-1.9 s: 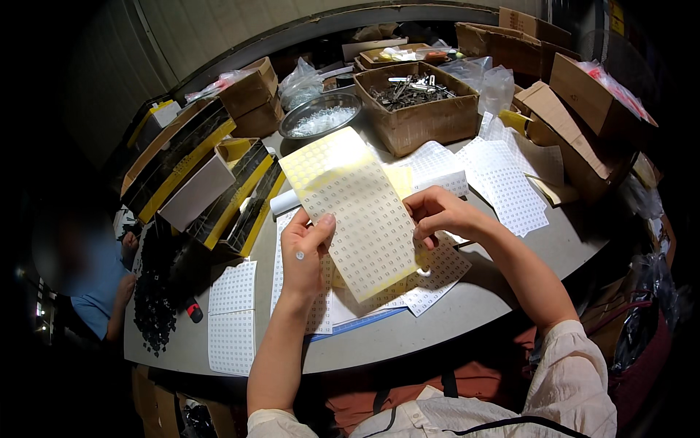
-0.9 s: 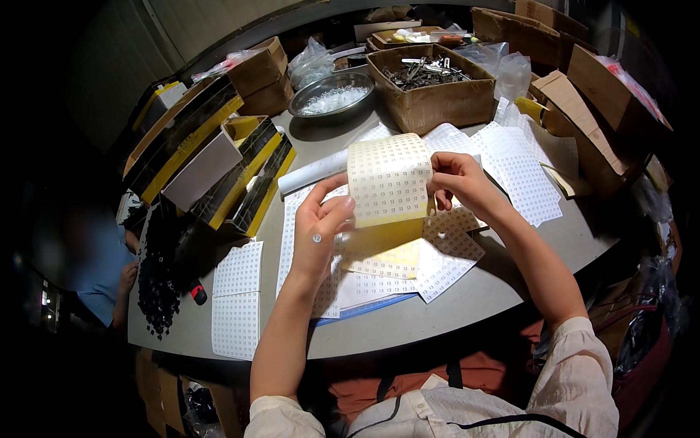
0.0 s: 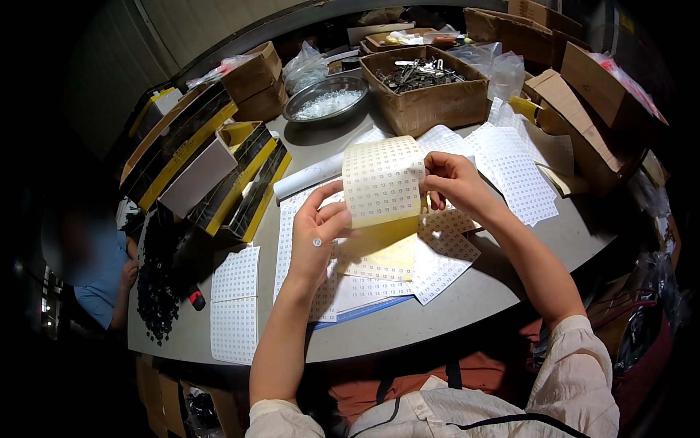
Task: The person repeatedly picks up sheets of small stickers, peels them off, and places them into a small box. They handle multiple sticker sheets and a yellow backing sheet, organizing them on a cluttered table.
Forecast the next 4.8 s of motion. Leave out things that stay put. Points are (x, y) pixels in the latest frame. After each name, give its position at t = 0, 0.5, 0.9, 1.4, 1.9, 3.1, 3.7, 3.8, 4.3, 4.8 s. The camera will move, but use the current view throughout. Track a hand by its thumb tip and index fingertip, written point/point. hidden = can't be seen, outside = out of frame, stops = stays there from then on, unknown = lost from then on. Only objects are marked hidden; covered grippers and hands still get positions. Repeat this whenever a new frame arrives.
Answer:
left hand: (351, 213)/(346, 185) (354, 217)/(348, 187) (353, 215)/(347, 185) (346, 221)/(338, 198) (336, 220)/(328, 198) (339, 201)/(302, 176) (338, 194)/(298, 172) (336, 194)/(299, 172) (342, 201)/(326, 176) (338, 211)/(322, 187)
right hand: (424, 185)/(422, 183) (422, 182)/(423, 180) (421, 179)/(422, 177) (422, 177)/(425, 176) (431, 168)/(440, 171) outside outside outside (392, 305)/(380, 297) (403, 270)/(375, 239)

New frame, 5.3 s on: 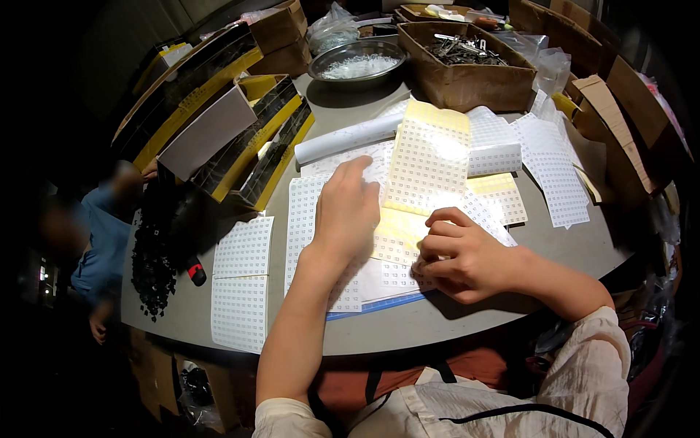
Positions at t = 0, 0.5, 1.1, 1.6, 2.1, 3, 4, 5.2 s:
yellow-backed sheet of number stickers: (429, 159) (429, 159) (429, 159) (435, 161) (433, 155) (392, 140) (400, 140) (454, 133)
mostly peeled yellow backing sheet: (402, 227) (415, 229) (444, 224) stops
left hand: (372, 185)/(366, 161) (373, 191)/(374, 180) (374, 191)/(374, 182) (408, 209)/(388, 178) (393, 192)/(387, 189) (370, 167)/(372, 146) (373, 173)/(377, 150) (411, 256)/(440, 258)
right hand: (443, 283)/(446, 274) (451, 282)/(457, 274) (459, 273)/(451, 265) (434, 301)/(441, 289) (434, 298)/(439, 285) (468, 271)/(441, 257) (461, 163)/(458, 182) (497, 132)/(483, 122)

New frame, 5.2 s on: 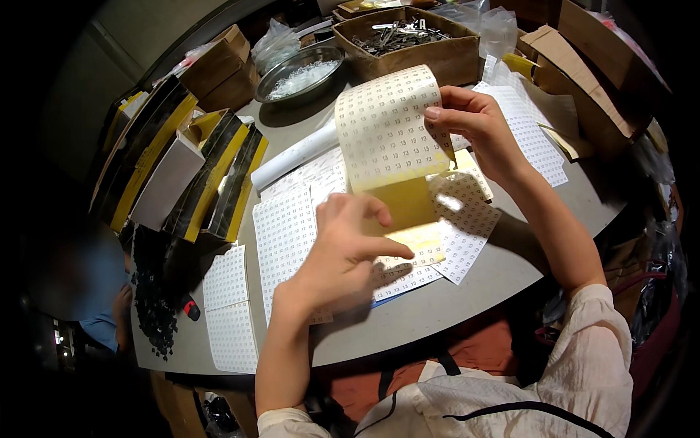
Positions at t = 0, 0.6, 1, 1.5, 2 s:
left hand: (369, 260)/(400, 256) (333, 268)/(357, 264) (332, 261)/(362, 254) (337, 259)/(359, 258) (340, 240)/(358, 229)

